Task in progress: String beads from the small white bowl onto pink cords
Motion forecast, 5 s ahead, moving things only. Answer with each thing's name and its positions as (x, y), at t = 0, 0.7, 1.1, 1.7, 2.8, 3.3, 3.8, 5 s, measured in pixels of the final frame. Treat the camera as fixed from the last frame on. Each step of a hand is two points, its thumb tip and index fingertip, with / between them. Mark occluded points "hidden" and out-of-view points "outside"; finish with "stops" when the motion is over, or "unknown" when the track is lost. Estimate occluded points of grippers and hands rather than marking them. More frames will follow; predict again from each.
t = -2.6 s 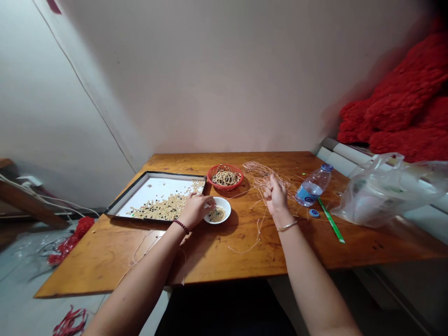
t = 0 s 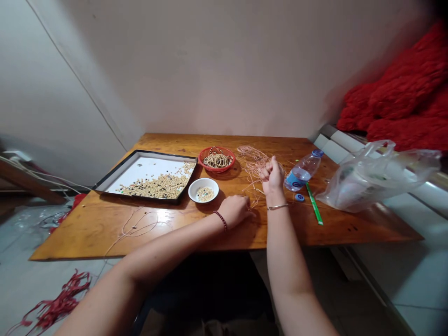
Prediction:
pink cord strung with beads: (256, 198) (251, 202) (248, 203) (246, 203) (266, 191) (247, 202) (282, 219) (267, 218)
left hand: (255, 217)/(248, 208) (232, 215)/(230, 218) (202, 222)/(203, 221) (163, 215)/(167, 211) (223, 178)/(219, 184) (196, 193)/(193, 197) (162, 210)/(159, 213) (133, 220)/(128, 202)
right hand: (277, 153)/(273, 169) (277, 154)/(274, 170) (277, 155)/(273, 169) (257, 158)/(257, 169) (271, 166)/(262, 165) (254, 200)/(250, 196) (244, 216)/(243, 216) unknown

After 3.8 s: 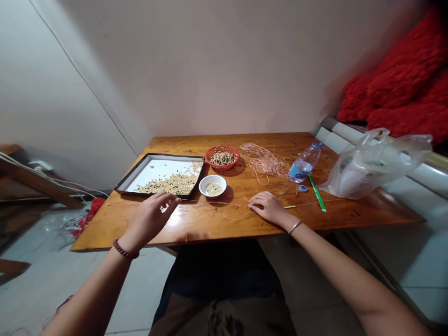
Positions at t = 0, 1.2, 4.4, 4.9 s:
pink cord strung with beads: (286, 207) (272, 209) stops
clear plastic bag with a drink cup: (367, 168) hidden (393, 195) (367, 158)
left hand: (179, 202)/(176, 206) (152, 214)/(146, 199) (153, 211)/(150, 212) unknown

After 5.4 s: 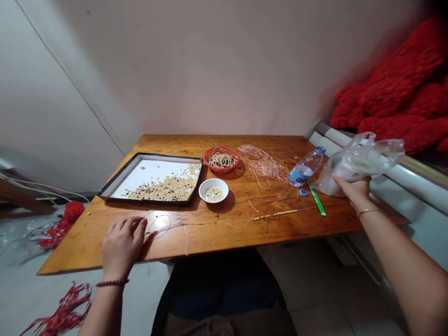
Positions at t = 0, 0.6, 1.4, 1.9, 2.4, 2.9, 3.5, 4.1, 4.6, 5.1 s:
clear plastic bag with a drink cup: (366, 168) (349, 183) stops
left hand: (146, 223)/(143, 222) (143, 223)/(142, 220) (205, 227)/(204, 223) (207, 227)/(207, 226) (206, 229)/(206, 228) (176, 228)/(179, 225) (124, 226)/(130, 225) (102, 239)/(103, 240) (18, 259)/(12, 259) (167, 253)/(170, 241)

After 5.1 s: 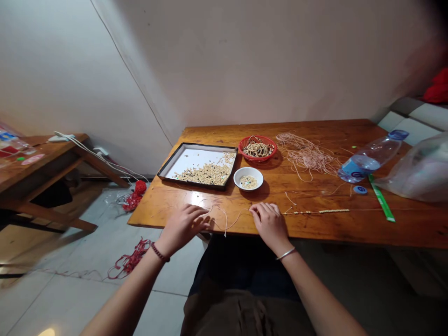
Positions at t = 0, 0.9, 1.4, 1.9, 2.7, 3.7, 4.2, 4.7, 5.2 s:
left hand: (207, 223)/(208, 215) (126, 212)/(126, 214) (131, 201)/(132, 192) (228, 210)/(229, 209) (124, 203)/(124, 204) (239, 217)/(241, 206) (199, 204)/(200, 205) unknown

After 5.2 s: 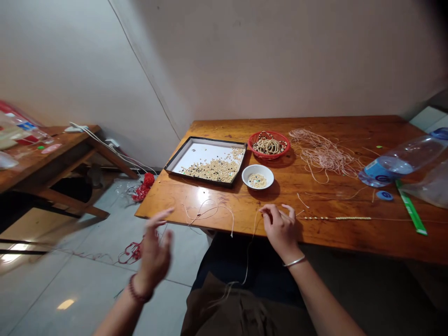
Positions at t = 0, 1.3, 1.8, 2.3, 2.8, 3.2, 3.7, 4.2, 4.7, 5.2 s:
pink cord strung with beads: (335, 218) (336, 218) (335, 217) (334, 220) (335, 221) (336, 224) (337, 222) (338, 211) (344, 208) (344, 208)
scissors with red and yellow handles: hidden hidden hidden hidden outside outside (111, 277) (216, 231) (271, 208) (296, 200)
loose pink cord: (211, 209) (165, 183) stops
left hand: (185, 233)/(182, 215) (191, 189)/(186, 185) (256, 220)/(257, 215) (228, 214)/(226, 198) (103, 232)/(128, 218) (87, 299)/(126, 272) (114, 263)/(124, 257) (225, 217)/(221, 216) (259, 202)/(270, 201) (277, 192)/(289, 189)
right hand: (266, 211)/(263, 212) (264, 213)/(260, 213) (260, 215)/(257, 216) (262, 211)/(260, 211) (262, 212)/(260, 212) (262, 213)/(261, 213) (263, 213)/(261, 212) (260, 205)/(257, 204) (276, 206)/(271, 214) (274, 215)/(276, 219)

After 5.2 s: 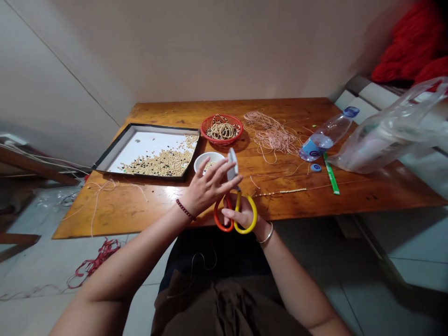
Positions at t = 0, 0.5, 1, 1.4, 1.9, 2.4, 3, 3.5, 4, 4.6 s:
scissors with red and yellow handles: (234, 194) (246, 182) (247, 186) (335, 205) (268, 246) (256, 226) (260, 231) (290, 189) (365, 174) (327, 180)
left hand: (225, 184)/(236, 180) (230, 242)/(221, 228) (239, 232)/(238, 242) (233, 217)/(236, 220) (228, 206)/(224, 214) (223, 210)/(218, 219) (194, 195)/(195, 203) unknown
right hand: (223, 209)/(226, 212) (230, 195)/(233, 196) (229, 201)/(236, 199) (330, 204)/(313, 217) (270, 238)/(265, 264) (263, 213)/(255, 240) (264, 220)/(257, 244) (296, 185)/(272, 197) (356, 170)/(332, 181) (309, 179)/(308, 184)

